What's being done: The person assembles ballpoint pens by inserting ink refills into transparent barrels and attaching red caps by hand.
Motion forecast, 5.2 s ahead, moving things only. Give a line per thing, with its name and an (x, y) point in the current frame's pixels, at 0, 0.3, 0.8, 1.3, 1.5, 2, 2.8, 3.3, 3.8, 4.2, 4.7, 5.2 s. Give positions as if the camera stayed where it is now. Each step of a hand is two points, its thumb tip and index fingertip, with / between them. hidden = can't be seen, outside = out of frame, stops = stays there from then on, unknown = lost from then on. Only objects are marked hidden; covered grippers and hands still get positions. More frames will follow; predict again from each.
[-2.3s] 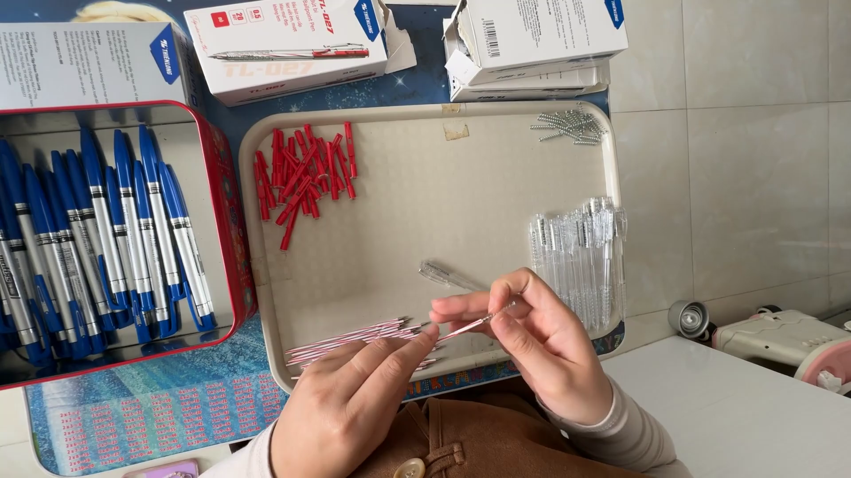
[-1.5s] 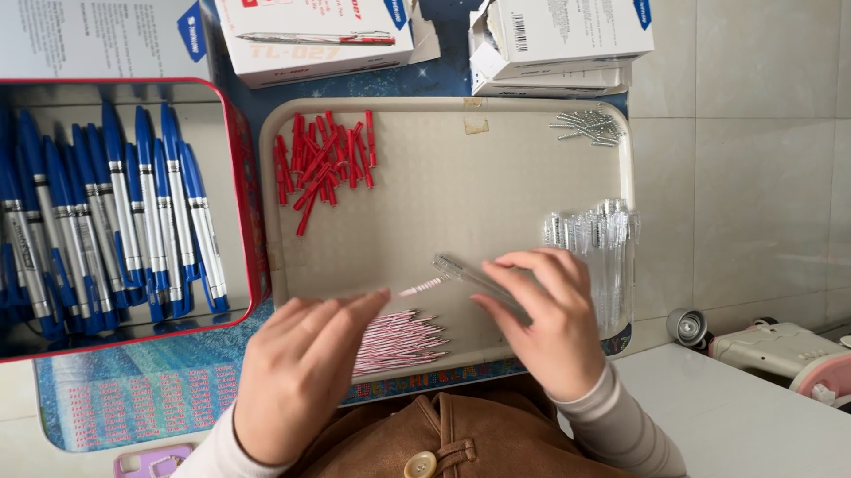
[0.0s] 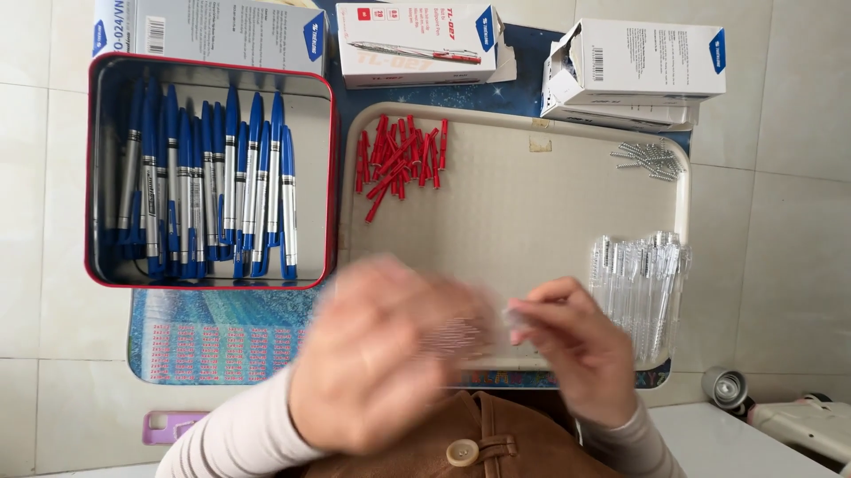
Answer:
transparent pen barrel: (519, 321) (557, 309) (534, 303) (514, 326) (511, 329) (508, 323) (507, 315) (503, 307) (508, 306) (506, 315) (544, 127) (556, 150)
red pen cap: (376, 203) (392, 221) (423, 258) (469, 294) (469, 300) (484, 295) (496, 295) (494, 293) (504, 298) hidden hidden hidden
left hand: (443, 374)/(465, 347) (359, 212)/(369, 230) (395, 258)/(394, 284) (436, 286)/(454, 288) (435, 288)/(454, 291) (466, 307)/(483, 268) (476, 301)/(487, 283) (470, 307)/(488, 266) (476, 319)/(487, 249) (482, 319)/(471, 330) (456, 133)/(477, 144) (454, 116)/(472, 138)
right hand: (529, 332)/(515, 308) (558, 322)/(551, 299) (541, 308)/(530, 287) (521, 326)/(504, 316) (516, 327)/(497, 316) (516, 329)/(495, 312) (511, 322)/(497, 294) (513, 318)/(496, 302) (517, 319)/(500, 301) (508, 321)/(496, 303) (711, 312)/(719, 287) (715, 303)/(724, 285)

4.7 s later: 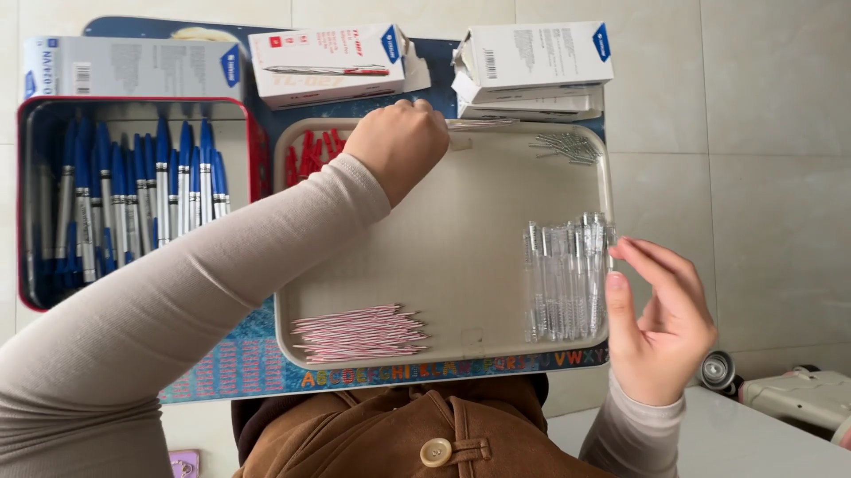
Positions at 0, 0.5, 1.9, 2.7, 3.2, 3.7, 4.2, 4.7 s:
transparent pen barrel: (465, 125) (473, 143) (459, 110) stops
red-striped ink refill: hidden hidden (379, 295) (388, 293) (466, 342) (463, 339) (416, 302) (405, 299)
small metal spring: hidden hidden (583, 146) (575, 155) (522, 302) (509, 309) (441, 288) (426, 286)
left hand: (391, 140)/(411, 147) (382, 124)/(400, 142) (373, 294)/(360, 298) (378, 302)/(362, 303) (445, 351)/(454, 338) (447, 345)/(460, 328) (414, 311)/(412, 306) (400, 308)/(398, 302)
right hand: (616, 270)/(621, 247) (626, 264)/(630, 246) (595, 153)/(589, 147) (589, 154)/(571, 156) (522, 301)/(522, 304) (502, 313)/(500, 316) (541, 245)/(550, 245) (541, 250)/(548, 257)

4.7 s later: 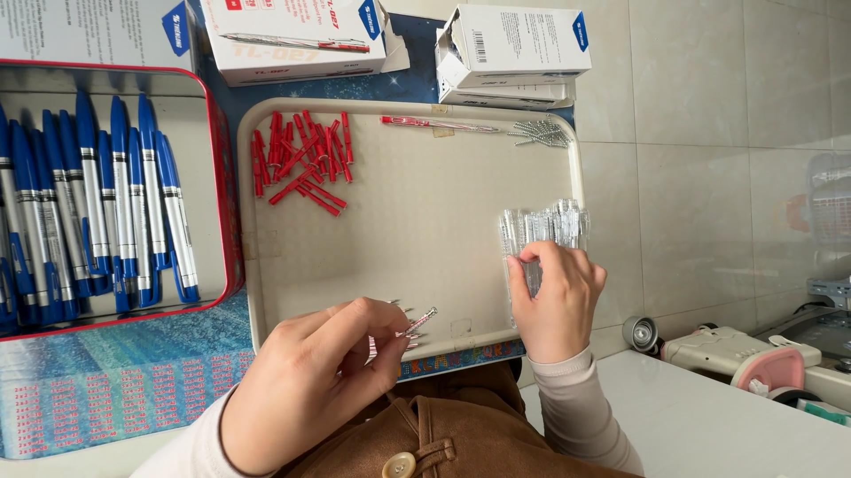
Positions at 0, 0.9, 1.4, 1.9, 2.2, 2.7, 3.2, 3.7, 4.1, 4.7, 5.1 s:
red-striped ink refill: (403, 333) (391, 294) (404, 290) (420, 298) hidden hidden hidden hidden hidden hidden hidden
small metal spring: (424, 317) (407, 291) hidden hidden hidden hidden hidden hidden hidden hidden hidden
transparent pen barrel: (528, 259) (471, 286) (471, 286) (447, 295) (426, 300) (454, 292) (441, 290) (458, 270) (447, 280) (437, 288) (440, 287)
red pen cap: hidden (324, 194) (324, 194) (324, 194) (324, 194) (348, 218) (370, 241) (372, 243) (374, 245) (377, 250) (387, 260)
left hand: (397, 342)/(396, 338) (369, 296)/(374, 300) (368, 292)/(380, 296) (398, 297)/(379, 328) outside/(453, 396) (308, 206)/(329, 223) (369, 229)/(350, 241) (388, 258)/(397, 266) (348, 248)/(364, 250) (377, 261)/(389, 250) (393, 269)/(391, 256)
right hand: (516, 259)/(524, 267) (477, 285)/(474, 284) (479, 283)/(472, 284) (450, 300)/(449, 287) (438, 302)/(429, 296) (451, 302)/(451, 293) (443, 302)/(446, 289) (458, 287)/(461, 270) (445, 296)/(450, 281) (433, 306)/(444, 281) (434, 300)/(446, 279)

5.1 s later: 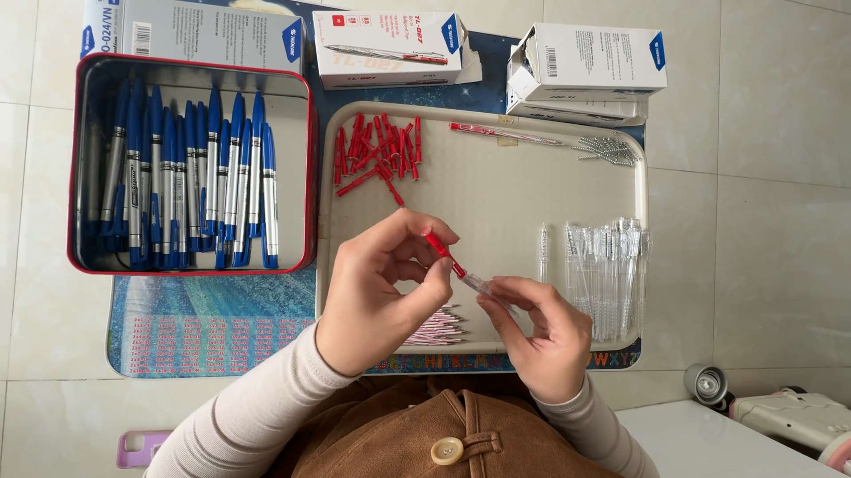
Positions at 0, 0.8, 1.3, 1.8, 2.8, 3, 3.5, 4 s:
red pen cap: (444, 254) (485, 272) (467, 279) (465, 281) (464, 283) (456, 279) (455, 286) (464, 269)
left hand: (448, 263)/(448, 251) (466, 276)/(482, 253) (459, 266)/(445, 272) (459, 271)/(445, 265) (452, 310)/(448, 246) (415, 300)/(429, 244) (417, 300)/(437, 269) (406, 314)/(403, 246)
right hand: (482, 303)/(496, 284) (490, 290)/(503, 275) (474, 296)/(485, 278) (471, 299)/(482, 281) (487, 298)/(486, 291) (492, 296)/(485, 286) (477, 304)/(491, 271) (499, 291)/(492, 276)

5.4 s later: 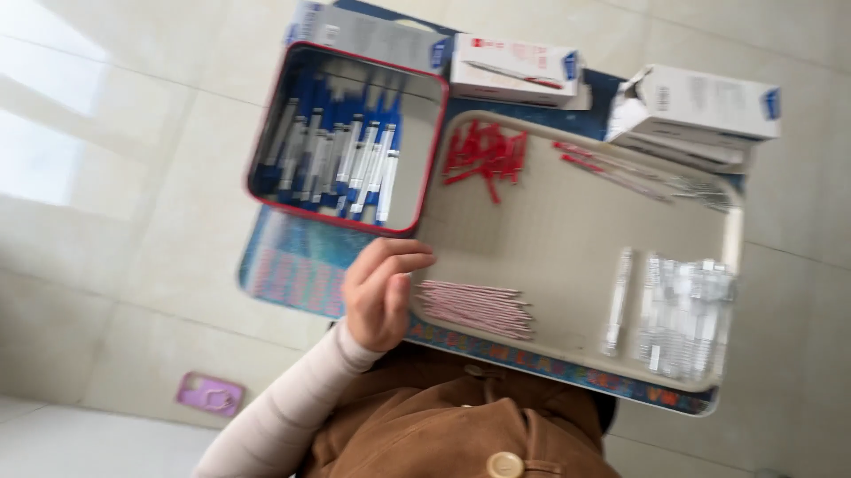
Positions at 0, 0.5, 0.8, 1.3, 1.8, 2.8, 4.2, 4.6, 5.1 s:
red-striped ink refill: hidden hidden hidden hidden (491, 289) (488, 280) (588, 344) (586, 341) (573, 352)
small metal spring: hidden hidden hidden hidden (728, 216) (747, 228) (623, 346) (621, 343) (599, 361)
left hand: (392, 279)/(435, 261) (461, 279)/(460, 279) (479, 289)/(471, 277) (482, 295)/(470, 292) (479, 284)/(465, 289) (476, 279)/(464, 283) (548, 350)/(581, 337) (549, 345)/(579, 332) (551, 347)/(571, 344)

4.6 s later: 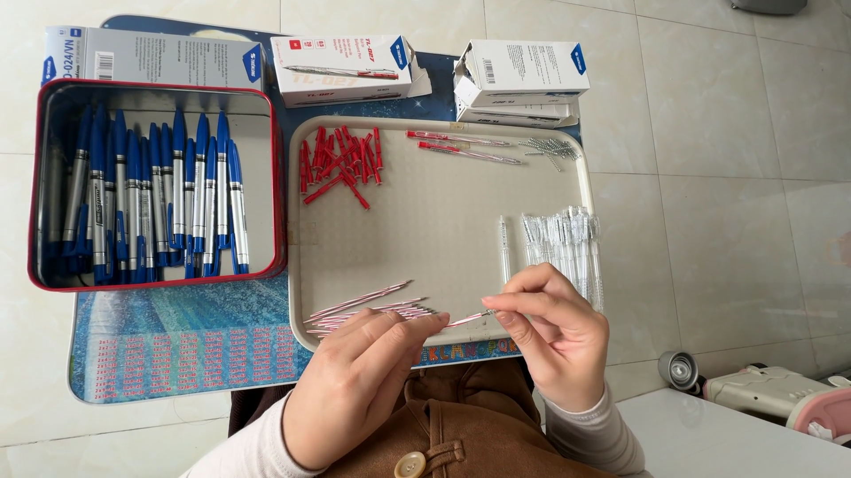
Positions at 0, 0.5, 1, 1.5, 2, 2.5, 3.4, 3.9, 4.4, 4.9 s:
transparent pen barrel: (507, 266) (507, 266) (499, 264) (482, 266) stops
red-striped ink refill: (452, 324) (442, 340) (427, 332) (424, 331) (426, 328) (394, 300) (428, 306) hidden hidden hidden
small metal spring: (485, 313) (467, 340) (459, 330) (453, 329) (455, 327) (423, 298) hidden hidden hidden hidden
transparent pen barrel: hidden hidden hidden hidden (539, 267) (471, 305) (468, 306) (478, 295) (473, 300) (461, 293)
red pen cap: (359, 195) (359, 195) (359, 195) (359, 195) (359, 195) (359, 195) (359, 195) (362, 202) (365, 208) (406, 254)
left hand: (416, 342)/(441, 319) (420, 343)/(440, 332) (409, 337)/(425, 325) (407, 337)/(421, 323) (403, 334)/(422, 322) (361, 309)/(383, 294) (408, 333)/(432, 299) (363, 215)/(369, 221) (380, 244)/(386, 244) (400, 250)/(400, 236)
right hand: (502, 307)/(488, 303) (464, 350)/(453, 320) (495, 278)/(508, 296) (481, 287)/(503, 291) (540, 269)/(552, 276) (466, 319)/(468, 300) (449, 313)/(447, 302) (467, 304)/(475, 291) (461, 307)/(468, 295) (447, 300)/(454, 282)

